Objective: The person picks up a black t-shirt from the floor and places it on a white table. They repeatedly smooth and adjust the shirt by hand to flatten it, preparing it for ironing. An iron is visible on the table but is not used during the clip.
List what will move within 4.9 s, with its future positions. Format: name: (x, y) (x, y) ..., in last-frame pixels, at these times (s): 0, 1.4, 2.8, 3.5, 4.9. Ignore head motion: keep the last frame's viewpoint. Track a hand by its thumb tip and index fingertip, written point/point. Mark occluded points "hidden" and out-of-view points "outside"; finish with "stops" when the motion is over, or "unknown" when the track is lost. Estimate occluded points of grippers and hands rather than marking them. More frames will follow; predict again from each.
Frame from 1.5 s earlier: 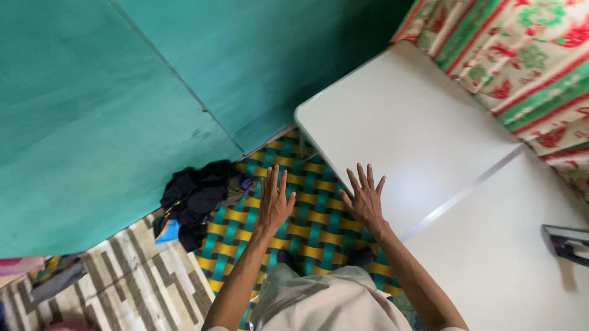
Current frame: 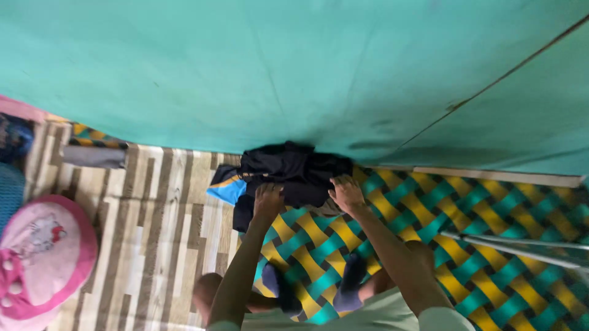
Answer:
black t-shirt: (299, 188) (353, 233) hidden hidden hidden
left hand: (284, 196)/(281, 186) (334, 203)/(328, 198) unknown
right hand: (328, 190)/(329, 178) (357, 248)/(369, 226) unknown

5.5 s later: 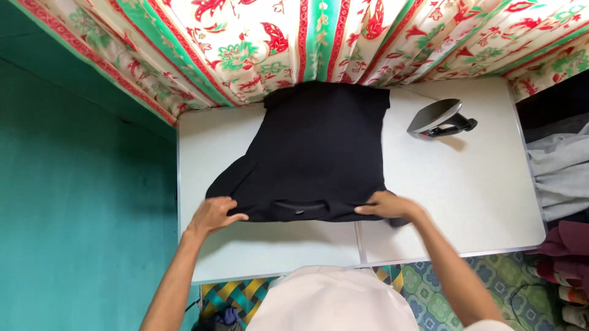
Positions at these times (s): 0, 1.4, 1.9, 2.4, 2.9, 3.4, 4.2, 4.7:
black t-shirt: (315, 156) (274, 181) (274, 182) (279, 187) (281, 193) (282, 196) (284, 208) (288, 213)
left hand: (245, 217)/(230, 212) (246, 234)/(219, 214) (236, 241)/(214, 229) (245, 279)/(234, 282) (238, 287)/(234, 291) (237, 293)/(222, 296) (236, 311)/(230, 316) (198, 308)/(191, 304)
right hand: (361, 210)/(371, 218) (334, 194)/(327, 177) (356, 191)/(354, 175) (367, 199)/(377, 185) (374, 196)/(382, 186) (378, 196)/(384, 187) (387, 202)/(388, 190) (374, 175)/(376, 172)

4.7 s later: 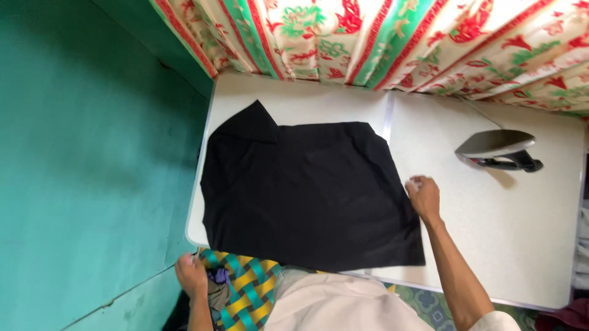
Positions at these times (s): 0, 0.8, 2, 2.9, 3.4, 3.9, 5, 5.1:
black t-shirt: (306, 193) (316, 197) (318, 171) (323, 170) (318, 179) stops
left hand: (195, 258)/(189, 252) (249, 119)/(251, 122) (276, 97)/(274, 83) (265, 98)/(255, 84) (266, 92)/(248, 81) (247, 136)/(238, 117) (260, 222)/(251, 203) (254, 228)/(245, 209)
right hand: (408, 182)/(410, 179) (391, 147)/(393, 144) (402, 126)/(413, 117) (398, 124)/(414, 107) (396, 126)/(417, 108) (361, 149)/(369, 133) (312, 225)/(321, 205) (321, 232)/(330, 211)

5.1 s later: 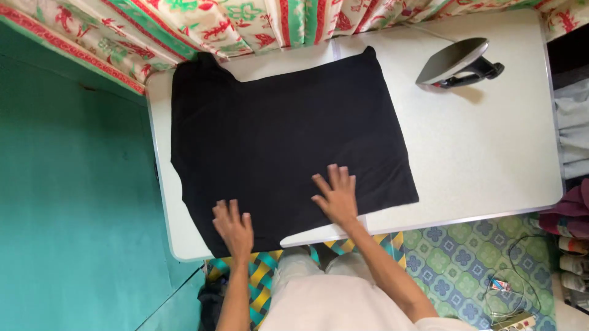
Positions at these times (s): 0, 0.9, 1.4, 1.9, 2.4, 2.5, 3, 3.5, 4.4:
left hand: (248, 214)/(233, 199) (267, 242)/(246, 229) (267, 240)/(234, 233) (216, 225)/(211, 212) (217, 203)/(201, 185) (219, 203)/(203, 186) (227, 195)/(217, 176) (248, 200)/(242, 181) (299, 216)/(290, 195)
right hand: (312, 197)/(315, 175) (372, 192)/(392, 171) (320, 190)/(316, 171) (284, 194)/(285, 171) (289, 191)/(291, 170) (324, 188)/(333, 167) (265, 195)/(267, 174) (334, 181)/(347, 162) (387, 201)/(406, 178)

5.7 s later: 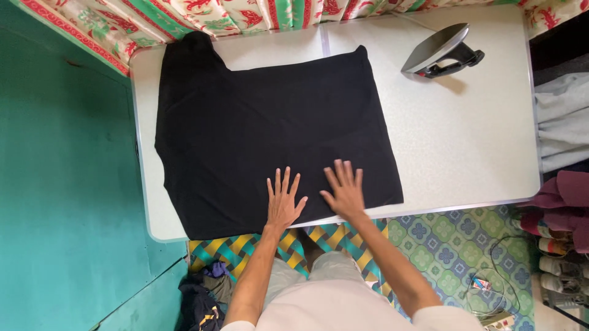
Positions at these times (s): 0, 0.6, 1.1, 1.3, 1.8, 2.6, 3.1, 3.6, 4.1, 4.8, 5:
black t-shirt: (273, 143) (273, 143) (273, 143) (273, 143) (273, 143) (273, 143) (273, 143) (284, 131) (279, 124) (265, 129) (265, 129)
left hand: (307, 198)/(300, 173) (224, 199)/(206, 184) (201, 199)/(189, 184) (194, 174)/(188, 163) (202, 146)/(184, 129) (199, 105)/(187, 86) (194, 87)/(190, 75) (224, 87)/(222, 77) (210, 71)/(206, 68) (200, 147)/(183, 130) (193, 146)/(177, 130)
right hand: (320, 191)/(325, 168) (290, 189)/(293, 164) (344, 158)/(347, 140) (302, 146)/(309, 125) (304, 122)/(308, 104) (259, 106)/(257, 86) (358, 56)/(353, 44) (369, 42)/(377, 44) (365, 26)/(367, 24) (330, 85)/(338, 66) (328, 89)/(341, 69)

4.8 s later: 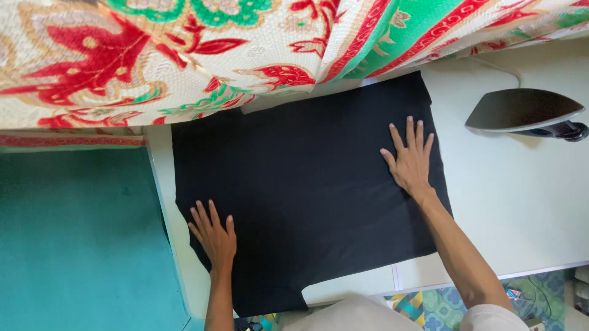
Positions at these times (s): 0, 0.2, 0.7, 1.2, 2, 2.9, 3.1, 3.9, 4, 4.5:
black t-shirt: (308, 188) (308, 188) (308, 188) (308, 188) (296, 199) (296, 191) (296, 191) (305, 197) (305, 195) (306, 191)
left hand: (230, 216)/(210, 200) (221, 215)/(203, 198) (242, 236)/(232, 216) (266, 265)/(261, 255) (251, 285)/(248, 287) (261, 206)/(262, 203) (275, 152)/(274, 147) (285, 117)/(279, 115) (281, 116)/(277, 114) (282, 112)/(277, 109)
right hand: (381, 148)/(391, 124) (380, 155)/(395, 130) (343, 216)/(347, 195) (421, 235)/(439, 235) (426, 248)/(432, 261) (419, 138)/(419, 137) (410, 112)/(420, 115) (405, 94)/(408, 98) (411, 94)/(411, 99) (406, 95)/(409, 98)

